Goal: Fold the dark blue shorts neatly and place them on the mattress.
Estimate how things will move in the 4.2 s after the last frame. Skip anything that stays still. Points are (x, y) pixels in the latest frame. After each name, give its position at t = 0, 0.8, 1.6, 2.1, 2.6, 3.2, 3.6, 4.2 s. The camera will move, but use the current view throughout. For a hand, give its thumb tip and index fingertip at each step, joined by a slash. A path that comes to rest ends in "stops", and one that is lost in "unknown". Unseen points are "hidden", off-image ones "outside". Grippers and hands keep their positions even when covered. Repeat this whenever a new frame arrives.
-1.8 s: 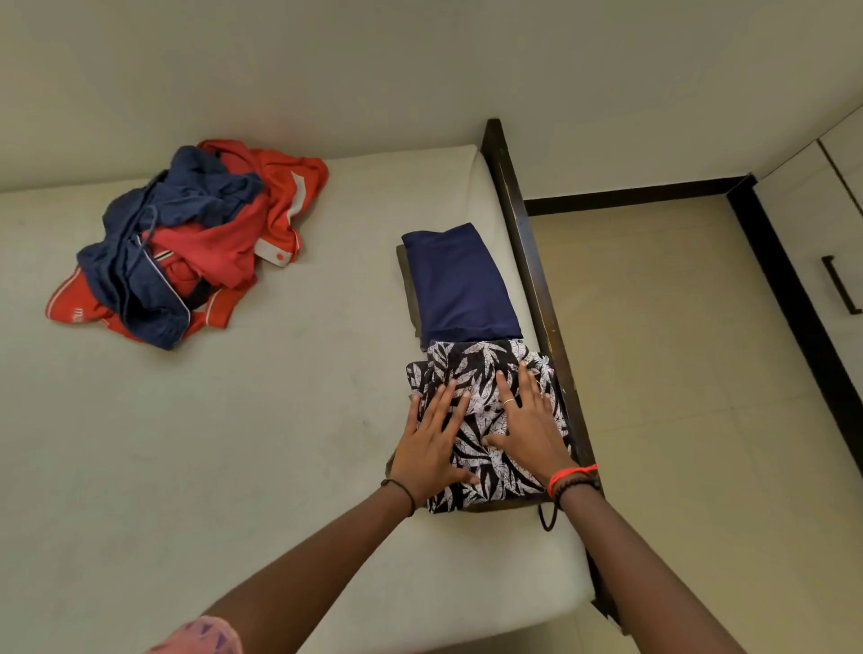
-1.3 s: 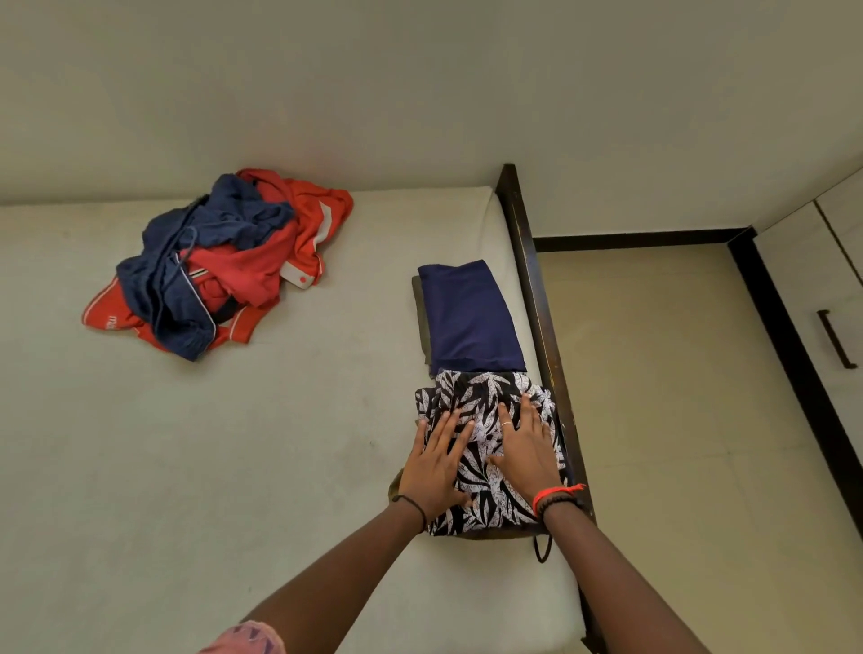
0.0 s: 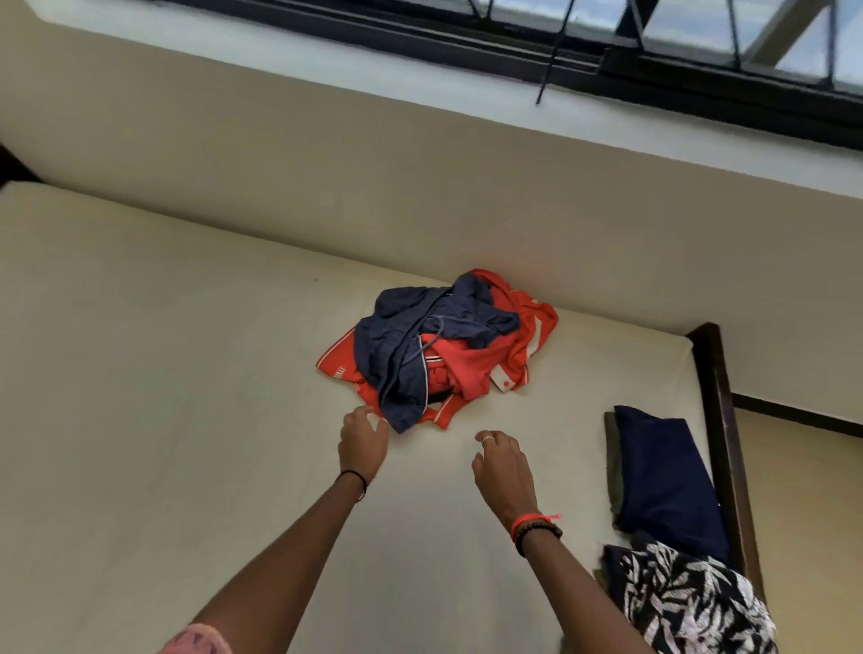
dark blue shorts with white piping: (411, 334) (409, 328) (422, 337) (472, 366) (650, 313) outside outside outside
left hand: (381, 425)/(371, 413) (383, 389)/(375, 388) (398, 414)/(407, 399) (438, 368)/(449, 344) (653, 15)/outside unknown
right hand: (482, 455)/(479, 436) (411, 387)/(394, 362) (431, 379)/(412, 356) (536, 344)/(528, 327) outside unknown

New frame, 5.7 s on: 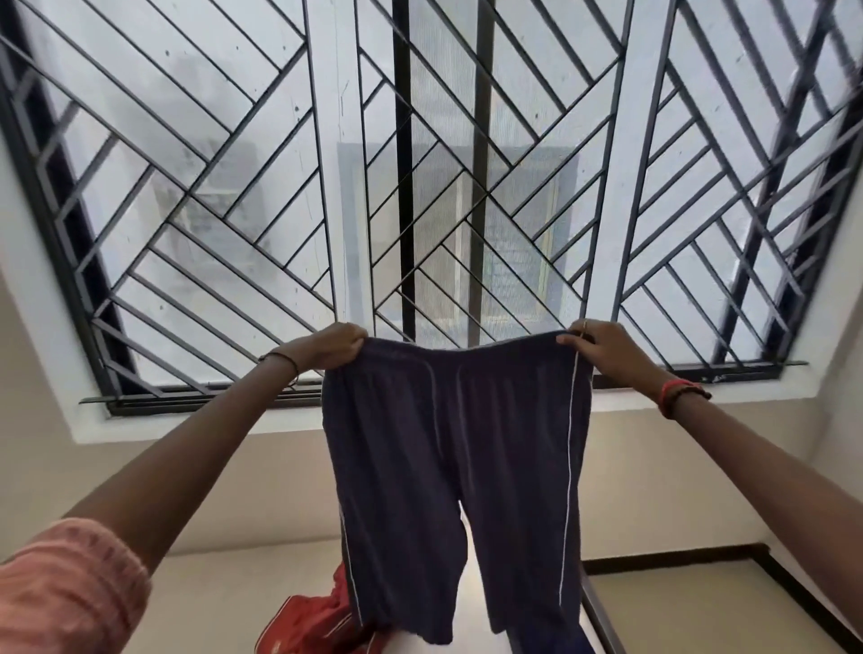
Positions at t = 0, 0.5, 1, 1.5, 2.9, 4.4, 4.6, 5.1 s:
dark blue shorts with white piping: (458, 472) (467, 462) (459, 466) (458, 477) (467, 460) (443, 520) (447, 530) (454, 529)
left hand: (355, 343)/(353, 355) (389, 328)/(376, 323) (357, 347)/(342, 346) (346, 344)/(357, 345) (441, 327)/(464, 349) (427, 446)/(437, 437) (421, 440)/(424, 438) (431, 433)/(433, 434)
right hand: (561, 339)/(569, 347) (564, 320)/(591, 332) (561, 361)/(575, 339) (587, 352)/(591, 351) (452, 355)/(458, 347) (483, 451)/(497, 430) (489, 454)/(488, 432) (485, 448)/(479, 440)

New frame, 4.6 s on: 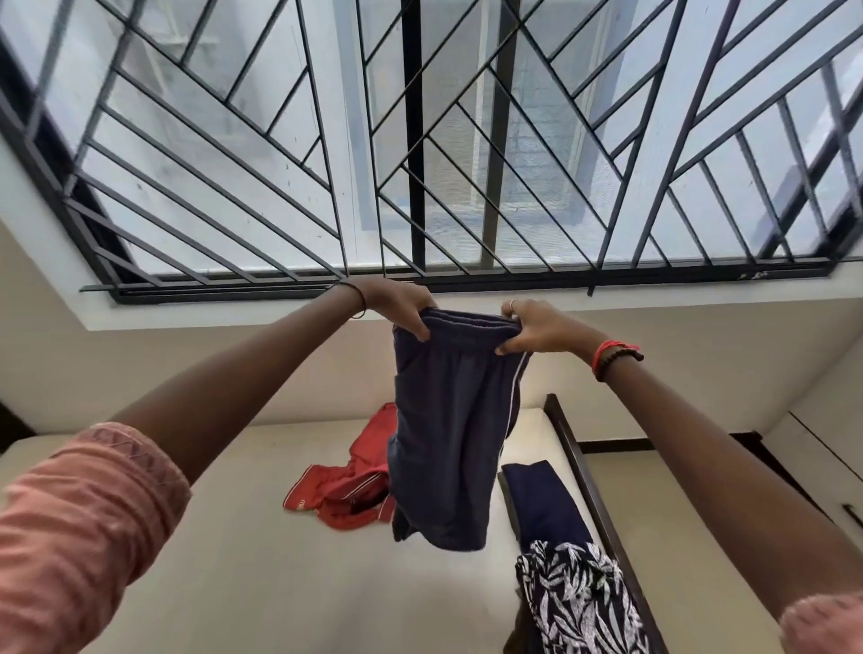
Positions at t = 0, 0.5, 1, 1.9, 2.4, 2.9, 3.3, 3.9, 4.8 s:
dark blue shorts with white piping: (452, 429) (460, 421) (460, 392) (432, 637) (433, 583) (439, 558) (437, 554) (442, 557) (425, 653)
left hand: (425, 338)/(429, 336) (438, 330)/(440, 331) (426, 399)/(444, 376) outside (407, 632)/(412, 625) (429, 504)/(424, 494) (424, 513)/(415, 494) (407, 623)/(423, 597) outside
right hand: (500, 355)/(501, 331) (496, 346)/(490, 338) (489, 401)/(486, 391) outside (466, 647)/(464, 641) (468, 514)/(472, 503) (468, 516)/(472, 501) (463, 640)/(458, 611) outside

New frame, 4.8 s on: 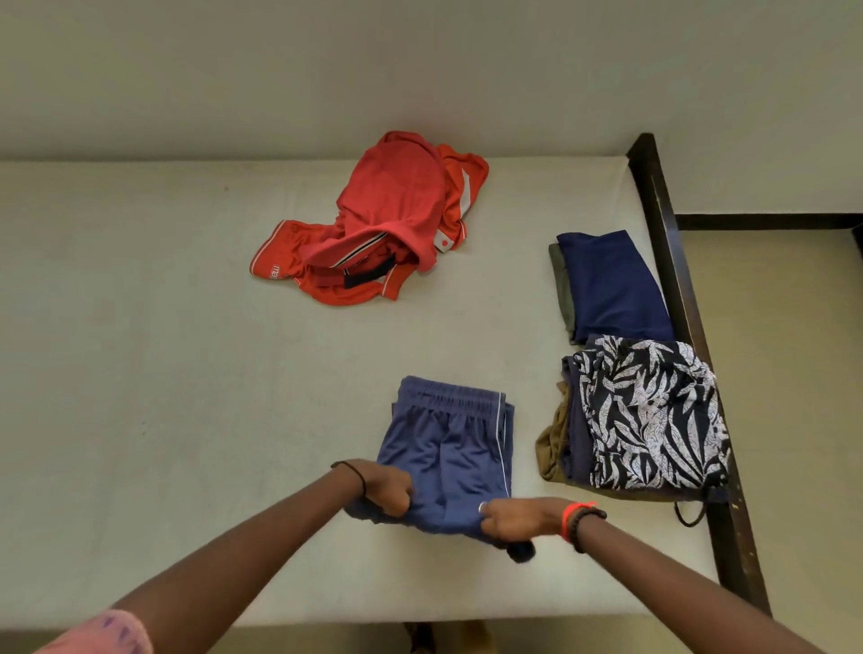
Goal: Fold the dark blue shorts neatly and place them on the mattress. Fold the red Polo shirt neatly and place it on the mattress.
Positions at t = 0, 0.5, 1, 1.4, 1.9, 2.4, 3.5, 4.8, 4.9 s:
dark blue shorts with white piping: (448, 461) (456, 419) (452, 414) (446, 417) (475, 414) (512, 398) (513, 369) stops
red polo shirt: (388, 205) (388, 205) (388, 205) (388, 205) (388, 205) (388, 205) (388, 196) (354, 103) (357, 62)
left hand: (396, 501)/(391, 506) (405, 375)/(403, 372) (402, 366)/(387, 350) (414, 424)/(411, 445) (450, 401)/(417, 399) (498, 415)/(463, 392) (352, 253)/(343, 226) outside outside
right hand: (489, 516)/(493, 524) (504, 393)/(497, 391) (453, 394)/(464, 375) (450, 413)/(467, 390) (480, 413)/(493, 416) (524, 412)/(540, 418) (425, 248)/(434, 235) outside outside

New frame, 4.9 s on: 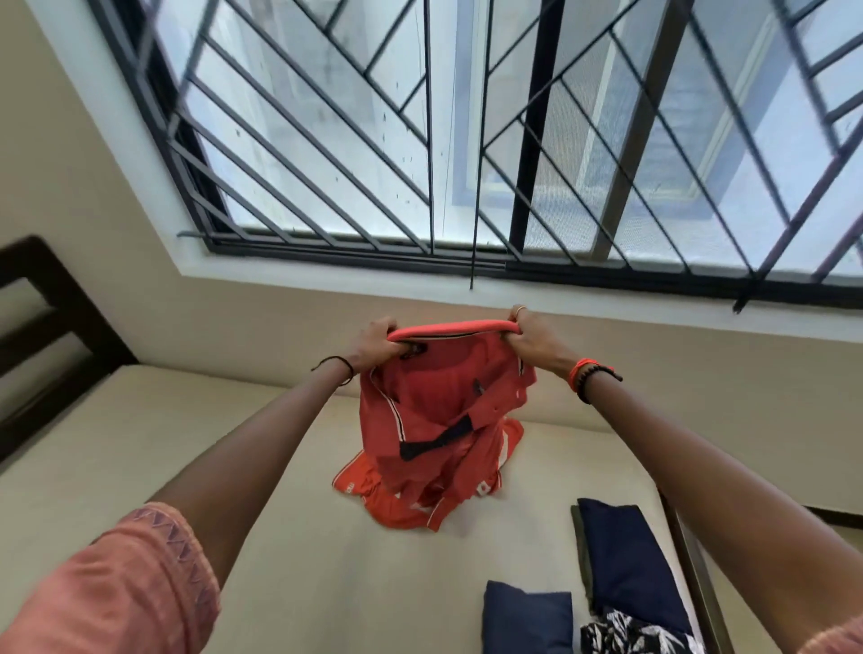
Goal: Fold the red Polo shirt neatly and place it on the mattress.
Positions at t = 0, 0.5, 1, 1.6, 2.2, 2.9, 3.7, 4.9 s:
red polo shirt: (442, 411) (498, 362) (588, 363) (530, 330) (503, 363) (551, 436) (563, 426) (598, 428)
left hand: (412, 351)/(401, 344) (452, 212)/(430, 243) (531, 49)/(548, 53) outside (572, 28)/(579, 45) (627, 215)/(608, 250) (656, 182)/(649, 194) (626, 177)/(610, 198)
right hand: (509, 332)/(505, 329) (633, 149)/(629, 142) (826, 107)/(816, 99) (733, 199)/(734, 183) (602, 147)/(601, 189) (615, 144)/(625, 190) (656, 226)/(669, 266) (753, 239)/(723, 237)

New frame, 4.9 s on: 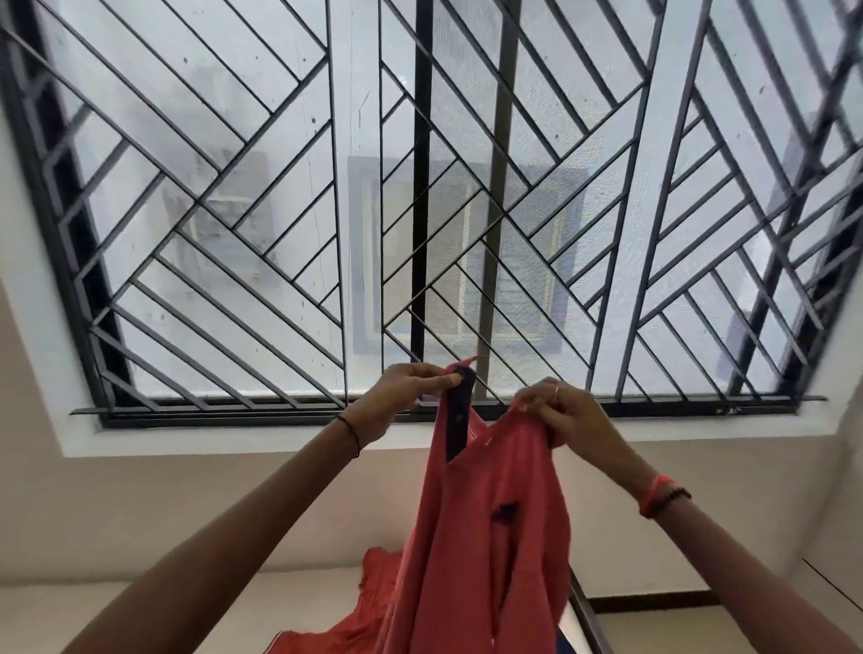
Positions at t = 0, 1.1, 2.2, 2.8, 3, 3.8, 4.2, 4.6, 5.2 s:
red polo shirt: (483, 526) (471, 527) (492, 522) (479, 543) (481, 551) (482, 554) (488, 555) (477, 552) (472, 559)
left hand: (462, 382)/(460, 387) (493, 393)/(490, 387) (482, 376)/(483, 368) (485, 388)/(487, 397) (483, 389)/(484, 399) (480, 414)/(495, 405) (482, 427)/(491, 405) (476, 425)/(487, 404) (484, 436)/(492, 413)
right hand: (524, 403)/(510, 404) (496, 379)/(488, 375) (496, 375)/(495, 375) (499, 382)/(513, 380) (472, 420)/(495, 419) (469, 443)/(479, 415) (479, 432)/(481, 411) (481, 433)/(482, 414) (488, 431)/(486, 416)

